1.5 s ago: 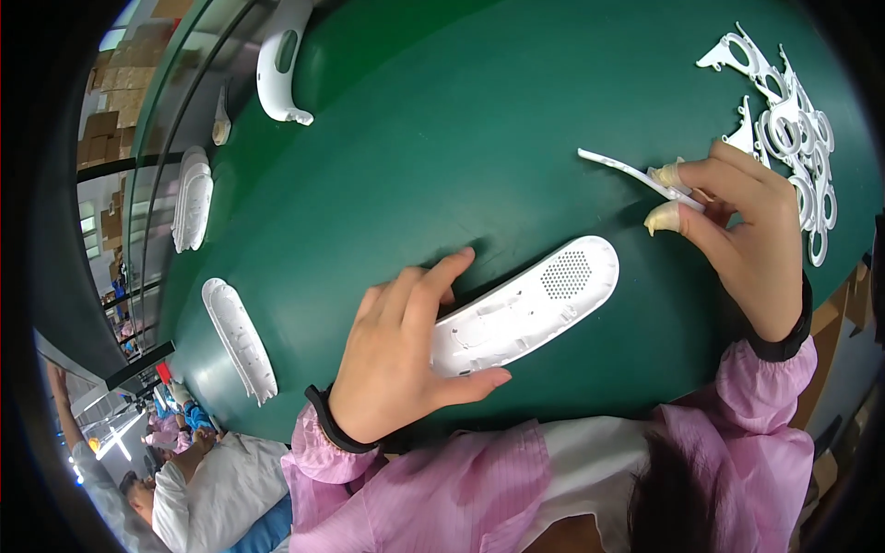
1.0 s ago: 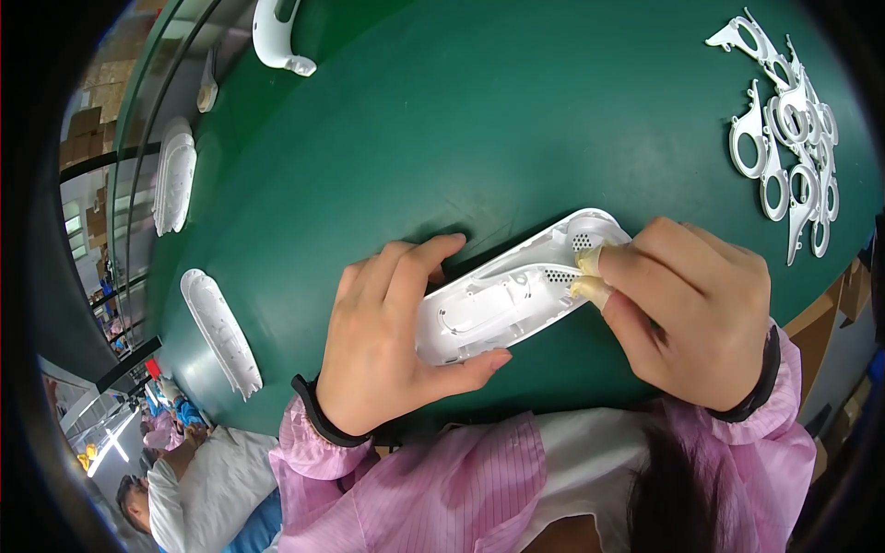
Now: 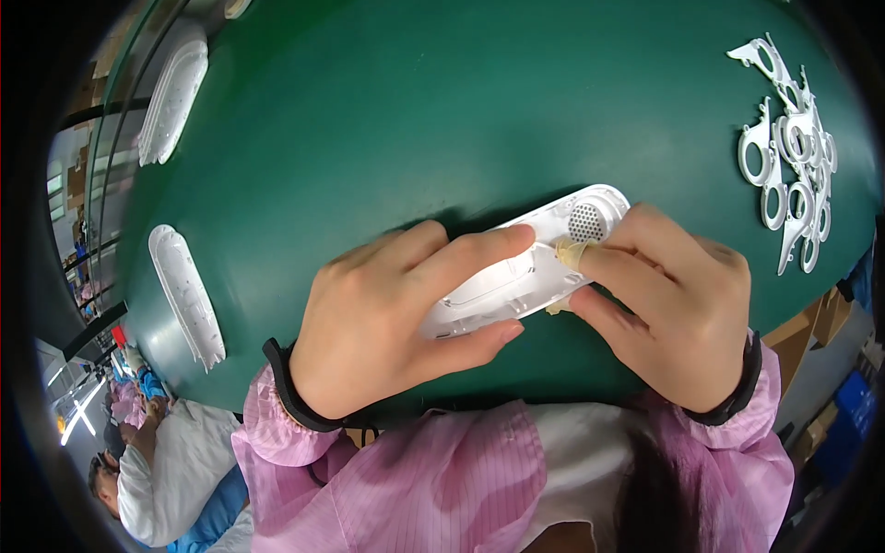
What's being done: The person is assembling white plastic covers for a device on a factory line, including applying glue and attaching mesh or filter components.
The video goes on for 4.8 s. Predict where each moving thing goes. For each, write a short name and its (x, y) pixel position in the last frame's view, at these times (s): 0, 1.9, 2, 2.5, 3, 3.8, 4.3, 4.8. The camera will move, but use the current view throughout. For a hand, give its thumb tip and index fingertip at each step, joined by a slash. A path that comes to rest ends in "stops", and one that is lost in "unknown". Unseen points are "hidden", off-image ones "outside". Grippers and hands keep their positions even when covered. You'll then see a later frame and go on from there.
white curved cover with grille: (514, 267) outside stops
white curved cover with grille: hidden (230, 6) (223, 3) (528, 253) (517, 268) (525, 269) (507, 234) (186, 20)
white plastic ring bracket: hidden (701, 162) (717, 170) (647, 215) (584, 249) (572, 247) (569, 219) hidden
left hand: (483, 329)/(506, 235) (211, 67)/(209, 55) (188, 63)/(187, 59) (461, 255)/(465, 215) (491, 322)/(468, 220) (484, 313)/(516, 238) (491, 285)/(522, 216) (193, 47)/(164, 31)
right hand: (591, 297)/(592, 261) (720, 205)/(727, 185) (737, 205)/(741, 187) (695, 233)/(695, 212) (621, 286)/(624, 258) (607, 297)/(605, 274) (569, 287)/(577, 267) (754, 227)/(782, 197)

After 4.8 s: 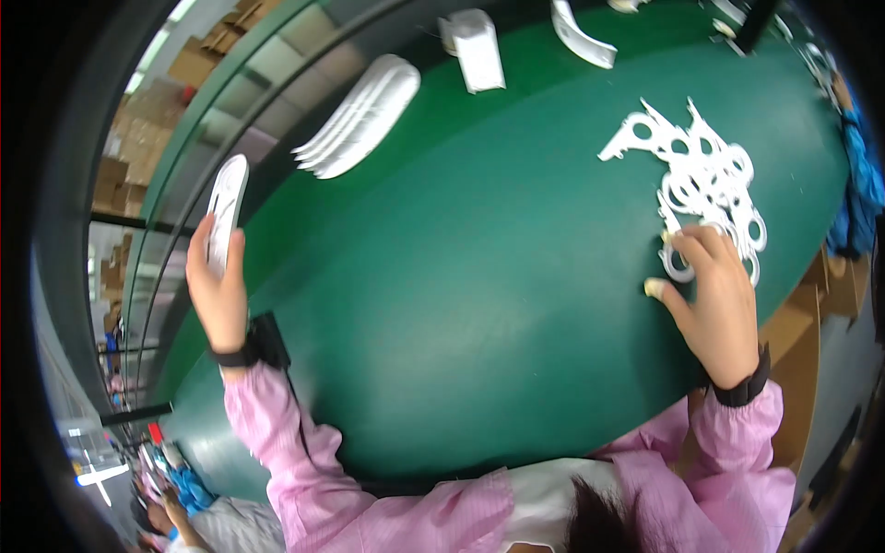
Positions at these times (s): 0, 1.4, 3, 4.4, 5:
white curved cover with grille: (225, 210) (390, 53) stops
white curved cover with grille: hidden (463, 326) (456, 335) (467, 339) (486, 327)
white plastic ring bracket: hidden (580, 282) (516, 318) (514, 320) (521, 318)
left hand: (237, 237)/(212, 217) (469, 357)/(441, 301) (493, 393)/(478, 319) (490, 380)/(492, 321) (482, 379)/(490, 318)
right hand: (665, 284)/(679, 243) (614, 302)/(595, 270) (518, 357)/(531, 321) (512, 387)/(525, 325) (556, 350)/(565, 347)

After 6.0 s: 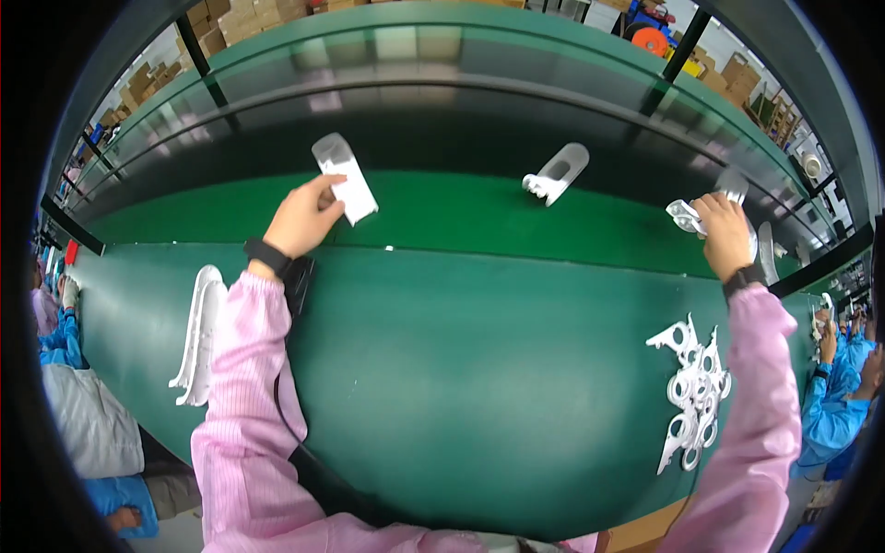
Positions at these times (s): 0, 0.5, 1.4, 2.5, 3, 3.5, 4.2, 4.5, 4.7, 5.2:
white curved cover with grille: (708, 217) (515, 440) (339, 453) (372, 533) (379, 524) (372, 493) (363, 441) (402, 426) (413, 425) (415, 426)
white curved cover with grille: (719, 214) (490, 402) (317, 345) stops
white plastic ring bracket: hidden hidden (644, 334) hidden (564, 398) (546, 397) (460, 435) (455, 417) (450, 420) (451, 412)
left hand: (336, 205)/(340, 183) (418, 331)/(434, 292) (463, 462)/(470, 441) (414, 425)/(415, 407) (461, 462)/(436, 422) unknown
right hand: (709, 230)/(695, 210) (477, 482)/(459, 467) (661, 349)/(649, 317) (591, 393)/(587, 373) (582, 398)/(571, 386) (569, 402)/(571, 391) (487, 450)/(488, 439) (484, 442)/(478, 425) (482, 448)/(478, 435) (482, 442)/(475, 423)

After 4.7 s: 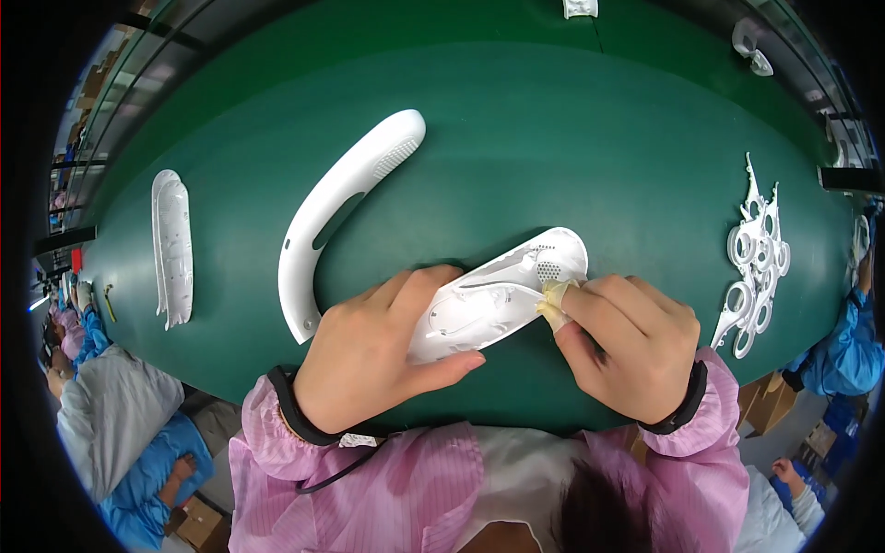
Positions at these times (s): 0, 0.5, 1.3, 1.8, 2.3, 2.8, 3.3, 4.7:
white curved cover with grille: (494, 296) (494, 295) (520, 307) hidden outside hidden hidden hidden
white curved cover with grille: (332, 198) (332, 198) (332, 198) (332, 198) (332, 198) (478, 219) (540, 296) (491, 292)
white plastic ring bracket: hidden hidden hidden hidden (784, 218) (765, 191) hidden (583, 326)
left hand: (472, 358)/(449, 274) (469, 355)/(444, 263) (472, 342)/(485, 267) (564, 334)/(600, 237) (403, 21)/outside (474, 268)/(467, 208) (553, 339)/(563, 264) (554, 340)/(542, 320)
right hand: (566, 316)/(567, 299) (564, 305)/(560, 280) (558, 305)/(556, 287) (684, 301)/(706, 240) (770, 222)/(780, 196) (777, 215)/(773, 204) unknown

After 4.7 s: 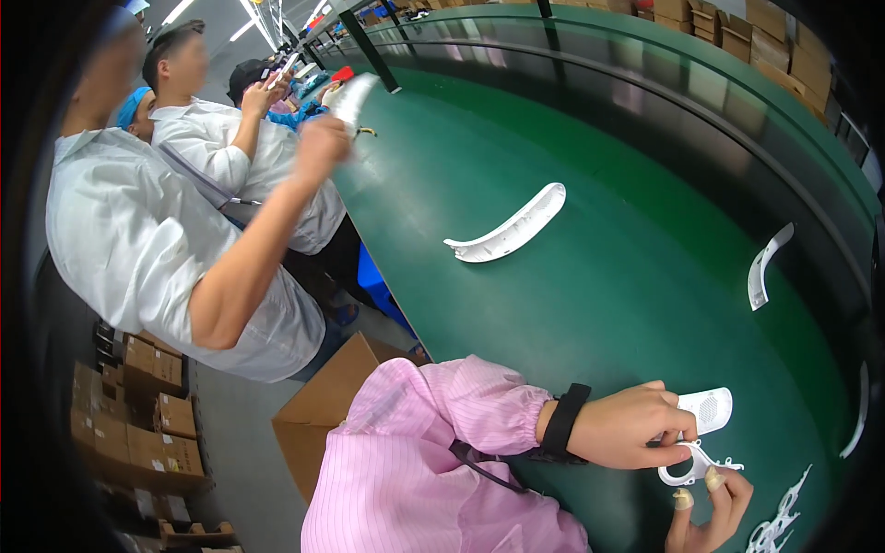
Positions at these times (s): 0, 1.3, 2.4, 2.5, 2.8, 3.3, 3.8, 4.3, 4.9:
white curved cover with grille: (678, 418) (662, 332) (650, 358) (651, 359) (650, 368) (644, 379) (642, 381) (646, 382) (647, 376)
white plastic ring bracket: (694, 463) (702, 426) (681, 415) (681, 415) (686, 423) (735, 408) (680, 401) (667, 393) (668, 383)
left hand: (678, 461)/(677, 451) (626, 379)/(665, 310) (603, 376)/(632, 329) (604, 378)/(632, 333) (596, 380)/(625, 343) (592, 392)/(608, 358) (595, 400)/(627, 351) (590, 409)/(644, 345) (590, 405)/(654, 345)
right hand: (685, 487)/(713, 470) (710, 439)/(724, 421) (683, 440)/(693, 428) (683, 440)/(693, 428) (680, 440)/(691, 432) (731, 429)/(743, 419) (682, 425)/(692, 415) (674, 422)/(684, 408) (668, 409)/(679, 391)

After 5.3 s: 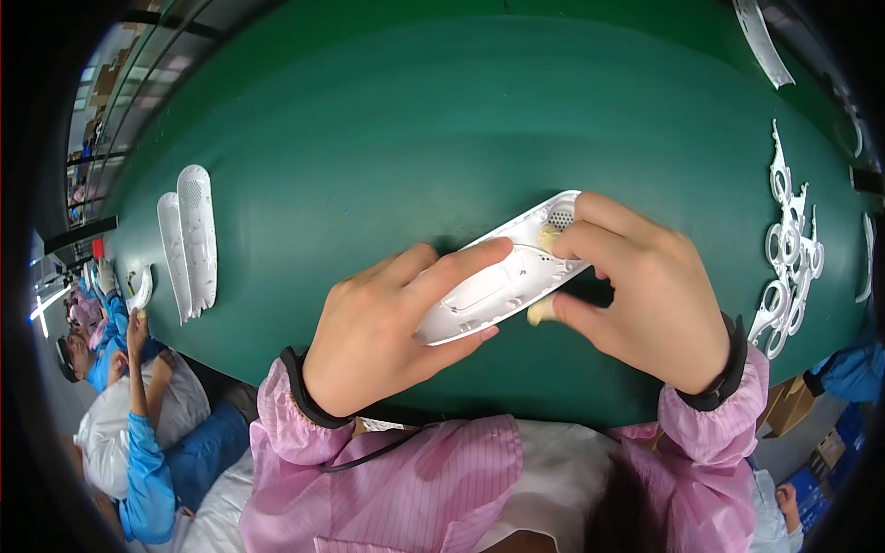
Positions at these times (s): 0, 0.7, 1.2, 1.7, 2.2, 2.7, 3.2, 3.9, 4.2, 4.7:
white curved cover with grille: (501, 272) (582, 282) (580, 238) outside stops
white curved cover with grille: (198, 236) (198, 236) (198, 236) (198, 236) (195, 203) (227, 223) (468, 236) (518, 307) (532, 280) (530, 288)
white plastic ring bracket: hidden hidden hidden (781, 234) (777, 234) (723, 206) (690, 208) (614, 247) (595, 262) (580, 250)
left hand: (465, 335)/(492, 249) (455, 328)/(473, 245) (454, 286)/(467, 194) outside (208, 208)/(181, 184) (249, 228)/(204, 200) (420, 239)/(389, 140) (471, 336)/(461, 208) (487, 349)/(488, 229) (501, 363)/(517, 229)
right hand: (544, 311)/(558, 249) (575, 272)/(579, 259) (655, 244)/(680, 187) (764, 249)/(793, 217) (764, 251)/(780, 225) (739, 250)/(742, 225) (708, 239)/(722, 212) (649, 282)/(658, 266) (633, 295)/(636, 276) (610, 298)/(610, 263)

